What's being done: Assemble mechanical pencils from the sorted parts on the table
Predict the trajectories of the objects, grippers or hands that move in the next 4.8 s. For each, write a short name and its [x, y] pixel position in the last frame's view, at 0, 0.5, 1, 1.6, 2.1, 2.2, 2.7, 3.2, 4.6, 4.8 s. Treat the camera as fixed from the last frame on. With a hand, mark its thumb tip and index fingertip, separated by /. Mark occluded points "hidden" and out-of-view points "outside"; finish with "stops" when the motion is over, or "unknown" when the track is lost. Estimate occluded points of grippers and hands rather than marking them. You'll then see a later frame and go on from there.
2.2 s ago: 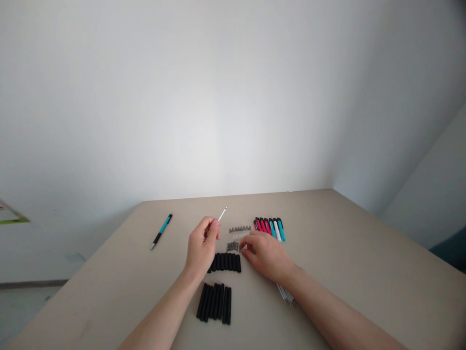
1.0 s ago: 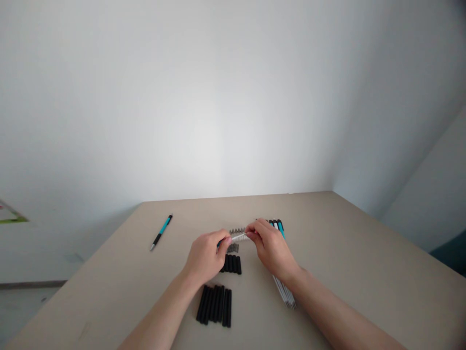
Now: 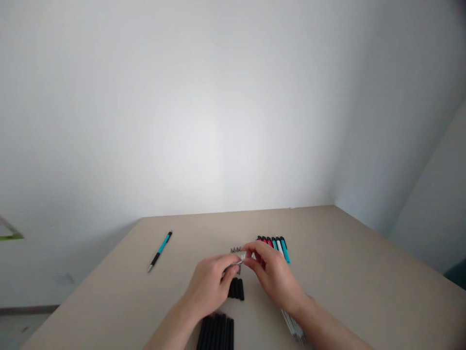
teal pencil body with white refill: [230, 266] [228, 261] [221, 253] [221, 256] [206, 238] [206, 240] [215, 258] [218, 262] [226, 264] [226, 265]
small metal spring: [242, 260] [245, 251] [233, 241] [234, 244] [212, 229] [212, 230] [232, 246] hidden hidden hidden
long black tube: [232, 333] [232, 333] [233, 327] [240, 265] [243, 257] [243, 256] [249, 250] [248, 252] [244, 260] [243, 261]
left hand: [236, 267]/[243, 269] [235, 258]/[239, 266] [227, 248]/[229, 259] [229, 250]/[229, 263] [211, 236]/[213, 247] [210, 235]/[213, 246] [226, 251]/[223, 265] [230, 257]/[228, 271] [236, 265]/[239, 264] [236, 266]/[238, 267]
right hand: [247, 258]/[241, 253] [246, 262]/[243, 252] [243, 323]/[233, 326] [249, 266]/[243, 270] [250, 256]/[245, 259] [250, 256]/[245, 258] [257, 246]/[251, 248] [256, 248]/[249, 252] [247, 259]/[242, 259] [244, 257]/[244, 265]

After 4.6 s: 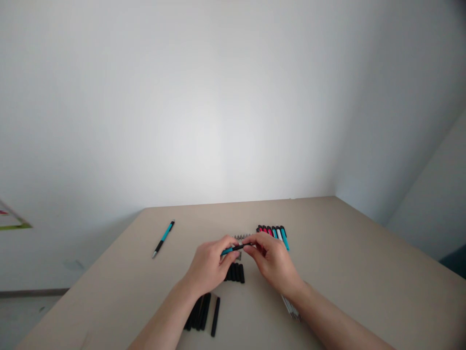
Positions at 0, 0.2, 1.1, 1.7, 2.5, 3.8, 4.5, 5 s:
left hand: [236, 252]/[239, 251] [236, 253]/[239, 254] [238, 254]/[240, 254] [237, 256]/[237, 259] [237, 256]/[239, 260] [237, 258]/[240, 262] [238, 259]/[240, 263] [239, 259]/[238, 266]
right hand: [247, 246]/[242, 246] [245, 244]/[244, 252] [247, 249]/[245, 255] [246, 248]/[251, 262] [249, 256]/[245, 254] [245, 248]/[251, 264] [245, 250]/[252, 265] [244, 253]/[254, 268]

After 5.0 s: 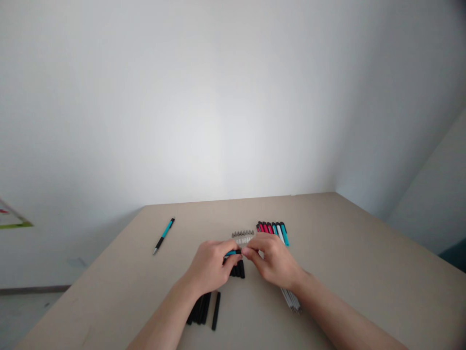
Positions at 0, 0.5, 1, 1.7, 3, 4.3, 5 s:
teal pencil body with white refill: [230, 253] [231, 253] [231, 252] [210, 233] [221, 252] stops
long black tube: [242, 251] [246, 251] [243, 250] [219, 218] [230, 225] [239, 236] [242, 241]
black rubber grip: [242, 269] [242, 269] [242, 269] [243, 268] [245, 234] [257, 228] [254, 235]
left hand: [239, 255]/[238, 262] [239, 255]/[239, 260] [239, 255]/[237, 262] [223, 226]/[221, 235] [229, 232]/[233, 238] [238, 240]/[237, 251] [237, 247]/[238, 255]
right hand: [244, 249]/[254, 264] [244, 251]/[252, 263] [245, 249]/[255, 263] [241, 268]/[242, 239] [245, 243]/[247, 230] [264, 232]/[256, 228] [260, 234]/[253, 229]

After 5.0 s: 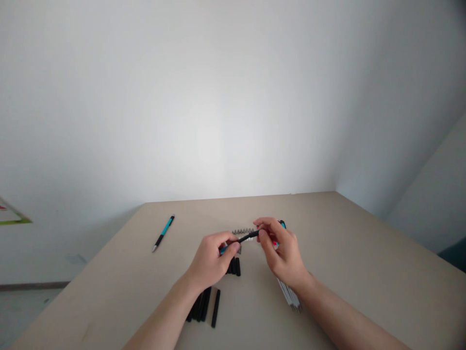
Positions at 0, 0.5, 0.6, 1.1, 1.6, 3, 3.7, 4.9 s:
black rubber grip: [255, 233] [254, 235] [253, 236] [246, 241] [241, 243] [234, 236] stops
left hand: [238, 244]/[239, 253] [236, 245]/[238, 251] [238, 246]/[239, 249] [241, 245]/[242, 245] [244, 251]/[244, 244] [234, 239]/[230, 251] stops
right hand: [261, 232]/[254, 226] [259, 235]/[253, 226] [257, 238]/[251, 227] [252, 245]/[245, 230] [249, 243]/[243, 241] [265, 240]/[252, 230] [268, 247]/[250, 234] [261, 239]/[252, 229]

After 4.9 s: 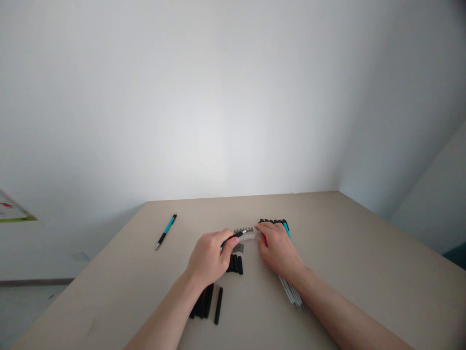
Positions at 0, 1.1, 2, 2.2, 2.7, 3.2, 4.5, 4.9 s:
silver cone tip: [255, 227] [248, 228] [244, 230] [248, 235] [249, 237] [249, 238] [244, 236] [245, 234]
right hand: [263, 238]/[254, 228] [257, 236]/[244, 225] [254, 239]/[240, 230] [251, 237]/[242, 232] [249, 237]/[249, 240] [251, 240]/[247, 241] unknown

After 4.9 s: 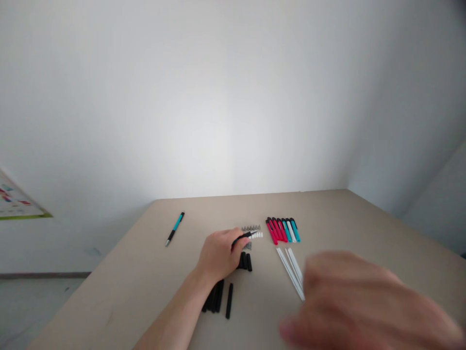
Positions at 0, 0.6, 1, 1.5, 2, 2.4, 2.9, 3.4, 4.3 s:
teal pencil body with white refill: [234, 242] [235, 244] [236, 250] [243, 263] [257, 273] [261, 276] [262, 276] [260, 273] [262, 279]
black rubber grip: [245, 234] [246, 237] [249, 244] [253, 245] [258, 250] [260, 251] [261, 251] [260, 249] [260, 253]
silver cone tip: [253, 232] [253, 236] [257, 244] [259, 236] [260, 237] [260, 236] [261, 237] [262, 234] [262, 240]
left hand: [244, 239]/[243, 246] [245, 240]/[245, 247] [249, 246]/[246, 256] [254, 242]/[258, 255] [267, 256]/[268, 262] [273, 262]/[267, 260] [268, 256]/[266, 262] [263, 253]/[270, 263] [271, 259]/[262, 261]
right hand: [332, 303]/[302, 306] [256, 239]/[252, 240] [258, 243]/[268, 256] [260, 234]/[254, 242] [259, 234]/[252, 245] [258, 233]/[251, 247] [260, 233]/[252, 247] [267, 232]/[247, 236] [262, 235]/[260, 249]

